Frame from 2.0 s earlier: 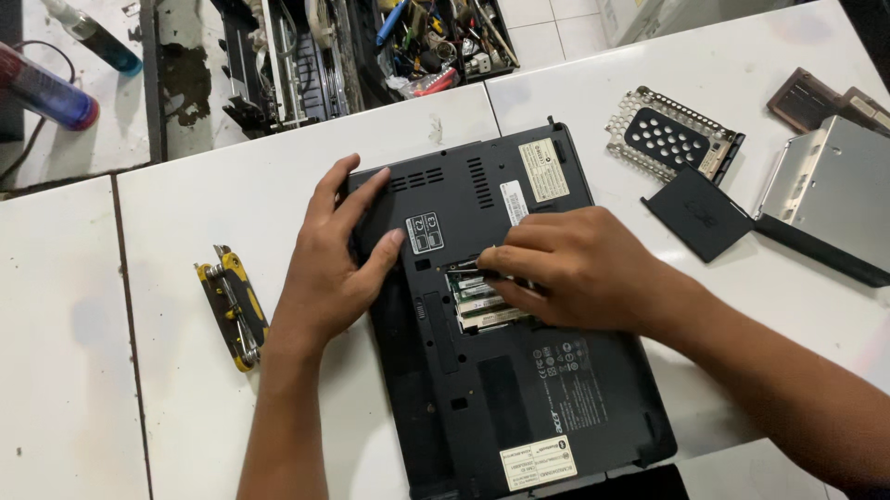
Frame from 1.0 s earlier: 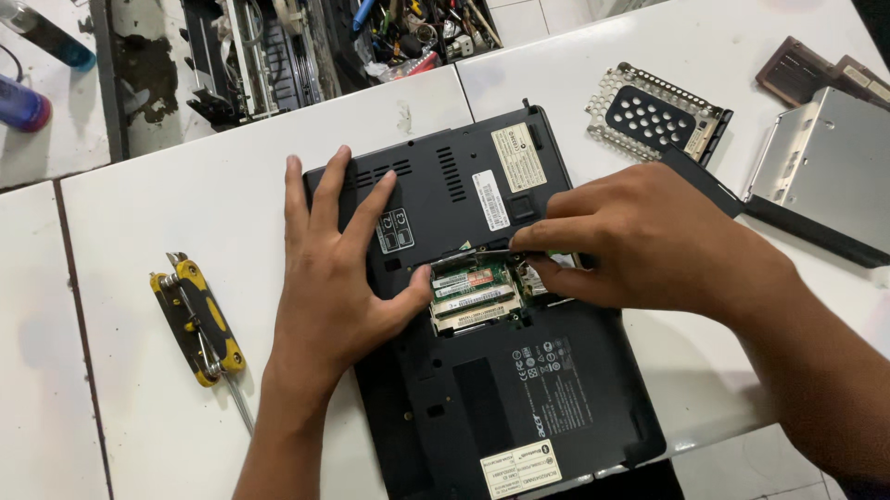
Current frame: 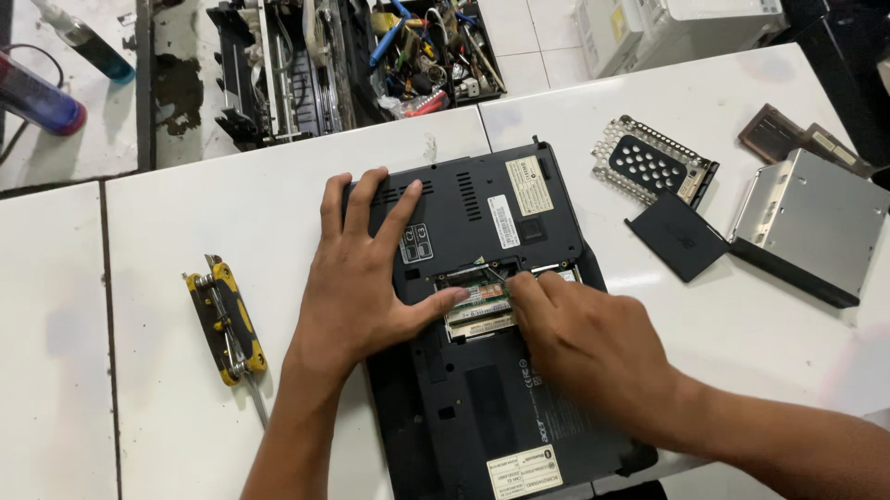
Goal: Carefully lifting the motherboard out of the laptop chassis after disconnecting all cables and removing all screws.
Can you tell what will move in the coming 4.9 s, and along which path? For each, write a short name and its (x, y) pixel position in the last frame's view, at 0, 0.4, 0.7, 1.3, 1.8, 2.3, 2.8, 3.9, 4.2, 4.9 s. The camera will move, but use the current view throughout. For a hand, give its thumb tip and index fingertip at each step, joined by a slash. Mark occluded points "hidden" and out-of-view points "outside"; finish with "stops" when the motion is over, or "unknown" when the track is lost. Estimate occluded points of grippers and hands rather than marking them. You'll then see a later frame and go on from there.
green-handled screwdriver: (512, 283) (516, 289) (517, 291) (521, 295) (524, 298) (512, 298) (552, 279) (551, 296) (549, 294) (544, 266)
metal screwdriver shaft with black collar: (498, 276) (497, 284) hidden hidden hidden hidden (519, 278) (518, 295) (511, 290) (500, 266)
left hand: (465, 301)/(418, 196) (409, 241)/(395, 184) (413, 244)/(408, 190) (414, 257)/(415, 199) (417, 268)/(418, 203) (427, 282)/(439, 236) (479, 271)/(481, 290) (501, 314)/(490, 297) (491, 298)/(480, 291) (440, 264)/(428, 244)
right hand: (528, 310)/(529, 313) (560, 322)/(525, 296) (504, 320)/(481, 304) (485, 305)/(481, 296) (486, 311)/(487, 297) (478, 304)/(486, 289) (520, 287)/(526, 258) (510, 319)/(521, 293) (512, 314)/(516, 282) (515, 287)/(514, 261)

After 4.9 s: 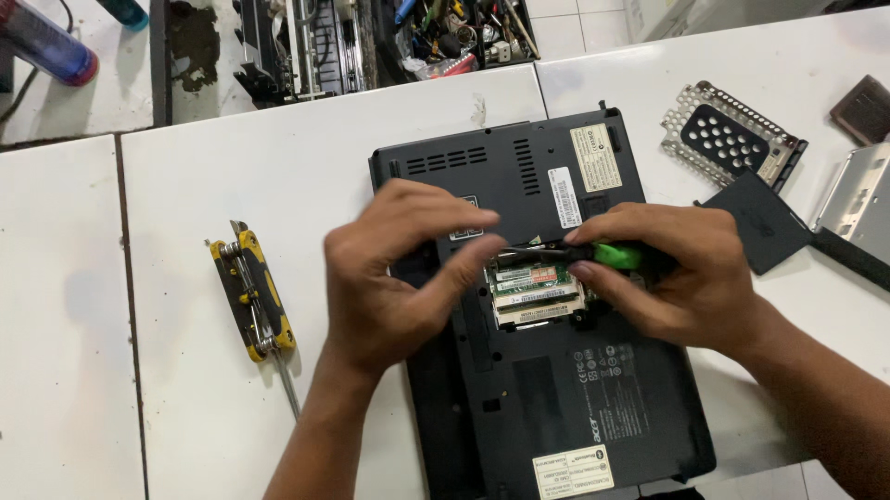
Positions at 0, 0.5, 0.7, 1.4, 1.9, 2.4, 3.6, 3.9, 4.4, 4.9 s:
green-handled screwdriver: (612, 256) (547, 285) hidden hidden hidden hidden hidden hidden (541, 282) (566, 275)
metal screwdriver shaft with black collar: (559, 253) (512, 284) (512, 283) hidden hidden hidden hidden hidden hidden (513, 266)
left hand: (502, 249)/(491, 226) (444, 207)/(456, 183) (454, 216)/(474, 186) (434, 194)/(455, 161) (439, 195)/(457, 159) (440, 200)/(462, 161) (430, 200)/(445, 186) (481, 272)/(483, 243) (463, 269)/(504, 236) (440, 300)/(437, 283)
right hand: (576, 278)/(577, 249) (536, 299)/(529, 288) (540, 293)/(531, 285) (517, 279)/(516, 271) (549, 251)/(551, 256) (537, 242)/(549, 251) (526, 294)/(524, 280) (538, 288)/(534, 277) (512, 293)/(506, 273) (534, 282)/(525, 268)

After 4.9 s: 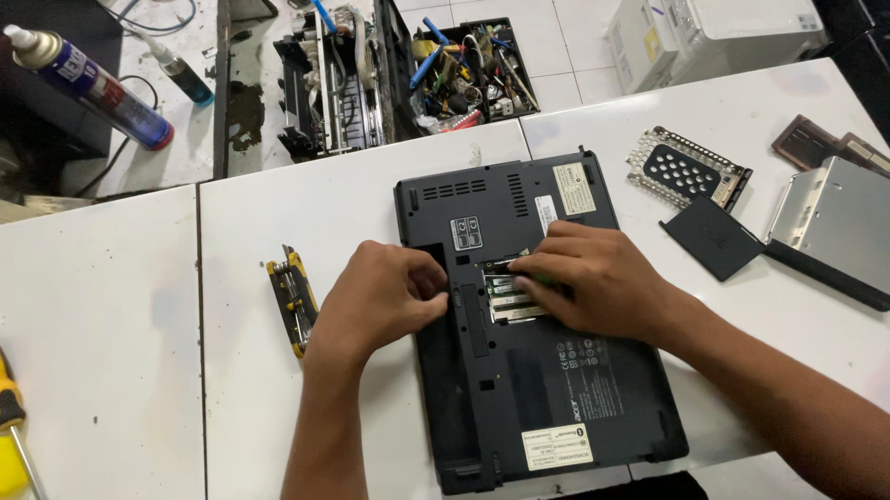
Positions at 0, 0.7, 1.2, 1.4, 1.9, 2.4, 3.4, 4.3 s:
green-handled screwdriver: (547, 281) (558, 280) (591, 244) (598, 243) (625, 214) (649, 211) (629, 221) (620, 237)
metal screwdriver shaft with black collar: (503, 275) (520, 278) (548, 233) (553, 232) (578, 208) (596, 203) (583, 212) (569, 231)
left hand: (446, 307)/(444, 294) (432, 247)/(433, 215) (499, 279)/(488, 227) (510, 277)/(508, 205) (534, 278)/(525, 186) (535, 272)/(534, 189) (588, 306)/(578, 288) (549, 299)/(562, 288)
right hand: (521, 287)/(513, 277) (531, 293)/(531, 277) (555, 248)/(572, 244) (558, 247)/(576, 239) (588, 221)/(591, 212) (607, 213)/(606, 203) (590, 224)/(593, 216) (583, 242)/(582, 238)

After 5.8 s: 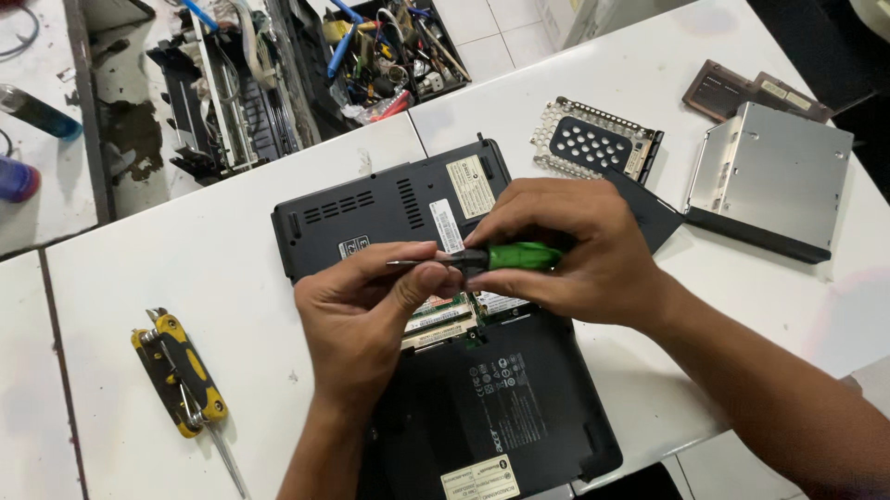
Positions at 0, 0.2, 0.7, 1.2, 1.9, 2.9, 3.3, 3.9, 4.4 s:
green-handled screwdriver: (517, 257) (528, 233) (527, 233) (497, 251) (498, 228) (493, 266) (521, 255) (534, 255) (516, 297)
metal screwdriver shaft with black collar: (456, 260) (365, 219) (425, 255) (429, 275) (377, 327) (425, 301) (454, 286) (489, 300) (476, 313)
left hand: (442, 282)/(435, 259) (304, 245)/(314, 231) (437, 265)/(425, 222) (421, 305)/(437, 216) (397, 350)/(382, 320) (445, 300)/(445, 291) (460, 287)/(450, 265) (423, 266)/(432, 255) (437, 285)/(450, 270)
right hand: (466, 300)/(474, 251) (480, 273)/(491, 227) (485, 270)/(489, 230) (465, 283)/(463, 256) (462, 264)/(461, 240) (460, 304)/(454, 283) (468, 311)/(460, 274) (496, 312)/(495, 283) (482, 338)/(483, 311)

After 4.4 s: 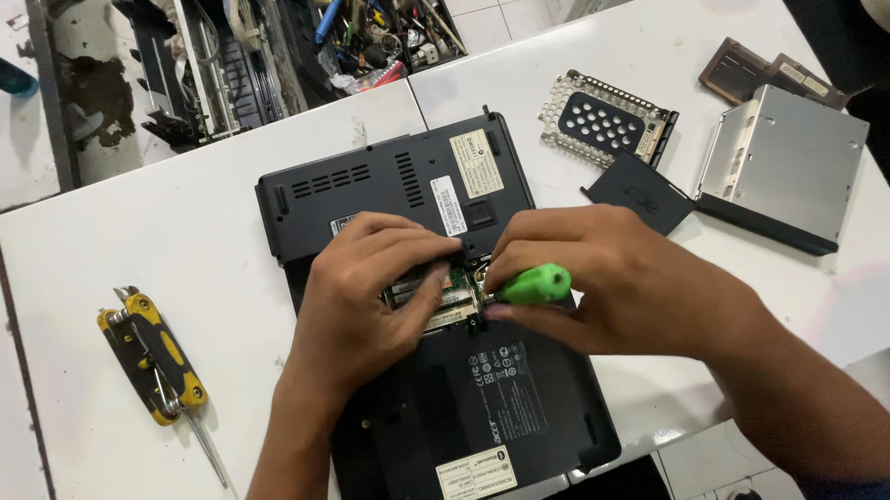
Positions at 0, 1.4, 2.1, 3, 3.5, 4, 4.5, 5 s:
green-handled screwdriver: (531, 286) (525, 277) (486, 285) (497, 281) (519, 263) (504, 299) (431, 252) (495, 220)
metal screwdriver shaft with black collar: (487, 301) hidden hidden hidden hidden hidden (475, 275) (505, 252)
left hand: (444, 270)/(458, 255) (572, 298)/(560, 249) (552, 286)/(511, 251) (568, 300)/(505, 246) (535, 276)/(543, 226) (550, 309)/(522, 279) (429, 240)/(421, 223) (468, 276)/(433, 186)
right hand: (493, 329)/(495, 300) (492, 329)/(511, 311) (495, 324)/(499, 299) (483, 324)/(515, 296) (499, 313)/(513, 305) (494, 335)/(538, 295) (475, 306)/(427, 266) (520, 278)/(498, 262)

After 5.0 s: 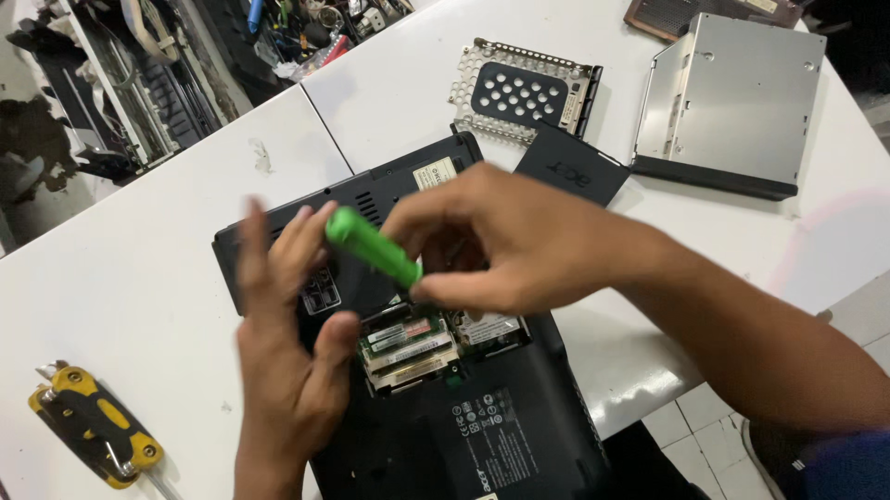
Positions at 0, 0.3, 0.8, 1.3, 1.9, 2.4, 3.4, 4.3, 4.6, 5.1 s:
green-handled screwdriver: (375, 249) (453, 195) (430, 228) (415, 257) (418, 253) (412, 251) (413, 239) (404, 302) (379, 317) (415, 279)
metal screwdriver shaft with black collar: (386, 287) (398, 271) (369, 300) (365, 316) hidden hidden hidden hidden hidden hidden
left hand: (348, 322)/(308, 220) (417, 320)/(397, 233) (347, 296)/(323, 218) (341, 288)/(313, 212) (360, 310)/(361, 263) (341, 291)/(353, 251) (297, 278)/(313, 244) (292, 319)/(302, 262) (403, 345)/(330, 297) (406, 316)/(359, 278)
right hand: (413, 308)/(387, 294) (396, 273)/(391, 265) (374, 294)/(376, 285) (369, 320)/(373, 306) (373, 313)/(380, 290) (371, 308)/(378, 288) (365, 302)/(373, 285) (365, 349)/(371, 324) (391, 336)/(415, 335) (424, 296)/(465, 302)

